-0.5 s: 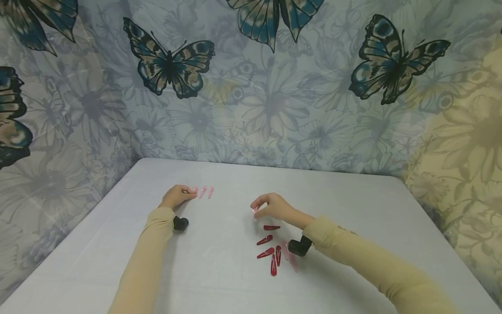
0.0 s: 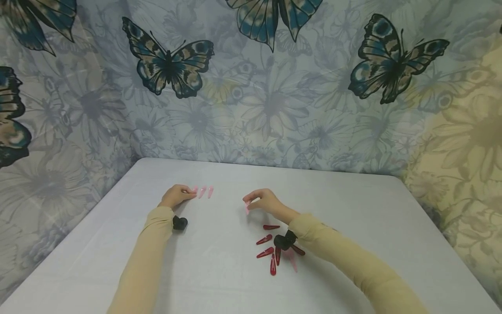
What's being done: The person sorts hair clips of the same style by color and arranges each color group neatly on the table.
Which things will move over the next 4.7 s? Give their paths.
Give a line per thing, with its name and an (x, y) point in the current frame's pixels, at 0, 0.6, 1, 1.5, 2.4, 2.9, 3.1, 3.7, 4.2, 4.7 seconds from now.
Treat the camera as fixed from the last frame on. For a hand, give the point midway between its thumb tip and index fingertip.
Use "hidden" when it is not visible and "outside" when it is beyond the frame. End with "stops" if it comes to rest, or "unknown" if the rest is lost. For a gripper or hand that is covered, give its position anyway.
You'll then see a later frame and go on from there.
pink snap hair clip: (247, 208) (232, 200) (228, 198) (223, 196) (219, 194) stops
right hand: (252, 204) (237, 197) (234, 193) (231, 193) (226, 190) (227, 189) (228, 190) (227, 189) (232, 191) (244, 188)

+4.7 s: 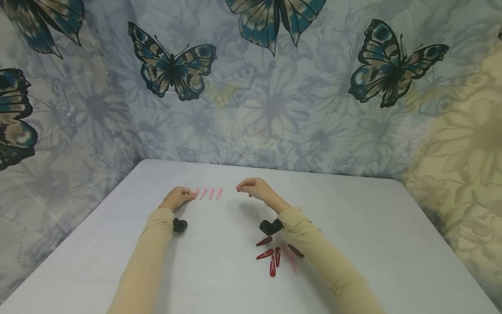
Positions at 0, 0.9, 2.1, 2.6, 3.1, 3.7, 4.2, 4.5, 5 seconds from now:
pink snap hair clip: (285, 252) (285, 252) (284, 249) (288, 244) (283, 241) (271, 221) (257, 202) (252, 196) (240, 188)
right hand: (245, 189) (278, 211) (289, 249) (293, 237) (289, 237) (278, 219) (262, 199) (257, 195) (245, 185)

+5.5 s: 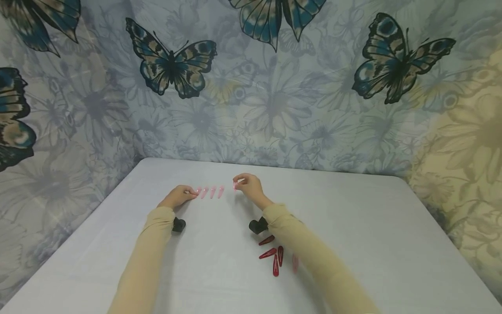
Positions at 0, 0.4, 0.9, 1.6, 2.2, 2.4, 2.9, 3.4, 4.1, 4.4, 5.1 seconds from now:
pink snap hair clip: (236, 187) (230, 193) stops
right hand: (241, 184) (236, 190) (233, 191) (235, 189) (241, 182) (242, 180) (249, 188) (265, 199) (294, 227) (298, 245) (302, 262)

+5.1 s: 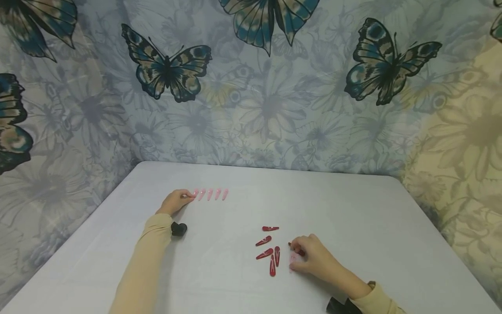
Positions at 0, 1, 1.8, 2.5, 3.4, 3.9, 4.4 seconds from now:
pink snap hair clip: (293, 262) (289, 261) (288, 251) (282, 223) (253, 196) (240, 183) (234, 191)
right hand: (297, 261) (293, 258) (294, 247) (289, 221) (259, 196) (248, 180) (240, 186)

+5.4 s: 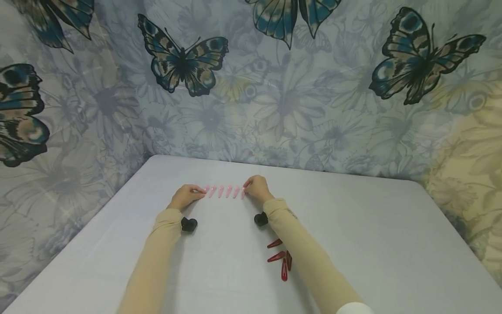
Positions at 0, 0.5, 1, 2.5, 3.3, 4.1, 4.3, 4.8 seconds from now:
dark red snap hair clip: (275, 243) (275, 243) (275, 243) (279, 244) (252, 225) (199, 212) (196, 214) (195, 215)
dark red snap hair clip: (282, 231) (282, 231) (282, 231) (305, 239) stops
left hand: (211, 195) (210, 195) (210, 189) (293, 245) (262, 224) (208, 212) (205, 214) (202, 214)
right hand: (252, 190) (256, 188) (275, 208) (309, 238) stops

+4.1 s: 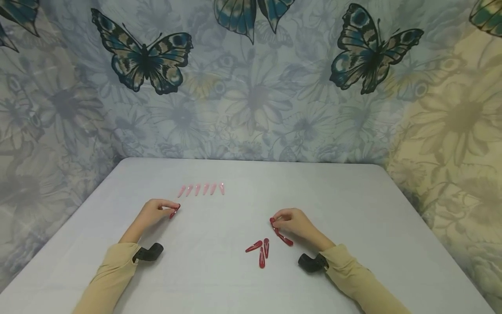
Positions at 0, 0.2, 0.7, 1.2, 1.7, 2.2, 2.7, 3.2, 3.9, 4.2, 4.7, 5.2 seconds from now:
dark red snap hair clip: (274, 225) (274, 226) (274, 226) (275, 225) (257, 214) (224, 211) (199, 206) (188, 204) (180, 209) stops
right hand: (280, 224) (280, 224) (279, 225) (280, 224) (262, 215) (231, 211) (206, 208) (195, 205) (187, 209) (187, 211) stops

